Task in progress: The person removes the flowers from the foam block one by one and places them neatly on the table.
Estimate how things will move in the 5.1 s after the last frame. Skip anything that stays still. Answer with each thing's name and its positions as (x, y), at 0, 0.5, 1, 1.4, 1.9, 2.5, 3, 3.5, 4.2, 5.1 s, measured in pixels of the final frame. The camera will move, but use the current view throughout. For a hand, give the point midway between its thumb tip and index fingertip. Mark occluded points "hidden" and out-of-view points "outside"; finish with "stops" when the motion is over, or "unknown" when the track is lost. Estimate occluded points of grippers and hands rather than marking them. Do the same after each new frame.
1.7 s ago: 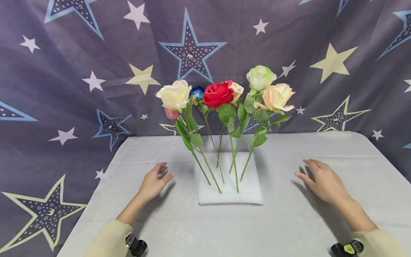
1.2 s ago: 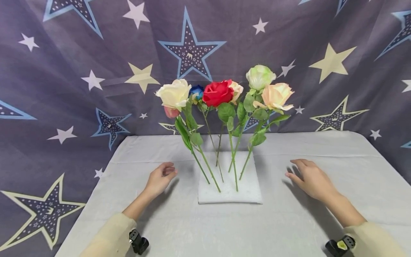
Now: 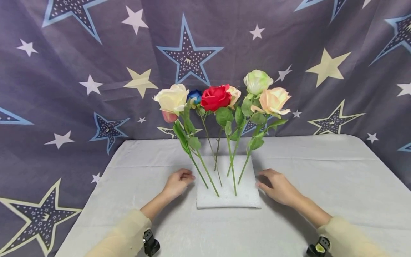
white foam block: (227, 183) (227, 183) (228, 182) (227, 182) (222, 181) (213, 180) (204, 180) (197, 180) (189, 179) (184, 182)
large peach rose: (261, 128) (261, 128) (262, 127) (258, 126) (255, 127) (243, 126) (232, 124) (225, 127) (218, 126) (210, 131)
red rose: (227, 134) (227, 134) (227, 134) (224, 133) (220, 133) (207, 133) (196, 130) (190, 132) (183, 130) (173, 136)
left hand: (189, 176) (195, 178) (196, 180) (195, 179) (191, 178) (182, 177) (172, 177) (166, 176) (159, 176) (153, 181)
right hand: (253, 178) (249, 179) (248, 180) (247, 178) (243, 178) (235, 176) (225, 175) (219, 177) (212, 176) (208, 179)

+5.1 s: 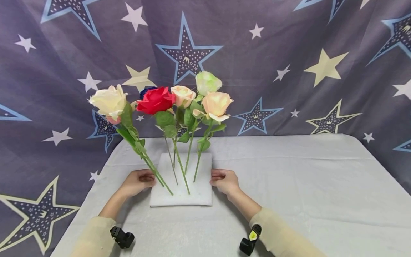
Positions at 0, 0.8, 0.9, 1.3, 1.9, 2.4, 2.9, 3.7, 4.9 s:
left hand: (152, 178) (152, 180) (152, 179) (153, 178) (161, 179) (162, 181) stops
right hand: (207, 177) (207, 178) (207, 178) (208, 179) (219, 179) (217, 178) (214, 173) (203, 164) (194, 159)

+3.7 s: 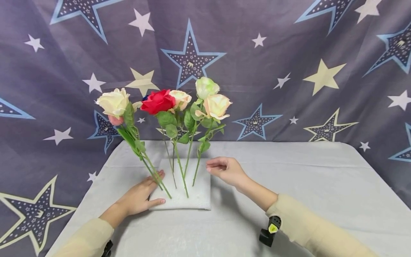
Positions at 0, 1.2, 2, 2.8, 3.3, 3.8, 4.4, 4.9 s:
right hand: (203, 167) (194, 162) (192, 163) (190, 165) (191, 165) (193, 163) (196, 162) (196, 161)

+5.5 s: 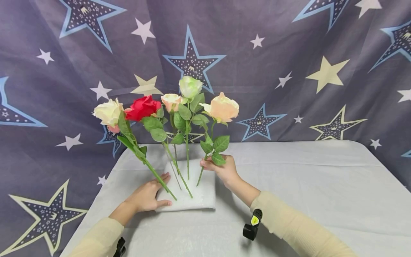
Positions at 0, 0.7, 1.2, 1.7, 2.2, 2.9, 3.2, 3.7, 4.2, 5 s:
large peach rose: (212, 133) (215, 133) (216, 133) (218, 133) (221, 133) (259, 119) (265, 124) (272, 133) (275, 146) (309, 160)
right hand: (199, 162) (200, 161) (202, 161) (202, 159) (204, 158) (236, 144) (245, 150) (257, 158) (269, 163) (304, 174)

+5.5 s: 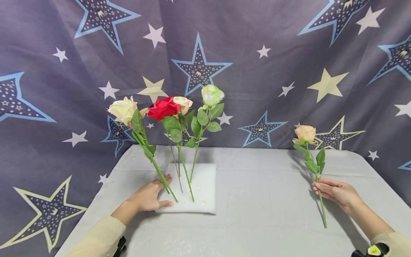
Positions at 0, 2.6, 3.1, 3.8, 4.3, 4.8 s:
large peach rose: (316, 170) (328, 178) stops

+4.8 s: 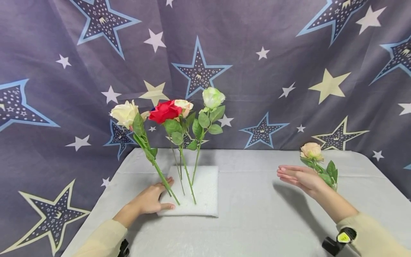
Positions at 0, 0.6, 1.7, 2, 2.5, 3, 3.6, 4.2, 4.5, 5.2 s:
red rose: (179, 143) (179, 143) (179, 143) (179, 143) (179, 143) (179, 143) (179, 146) (193, 145) (195, 141) (201, 144)
right hand: (275, 168) (257, 164) (229, 165) (222, 164) (205, 166) (194, 170) (185, 178) (189, 176) (192, 172) (198, 172)

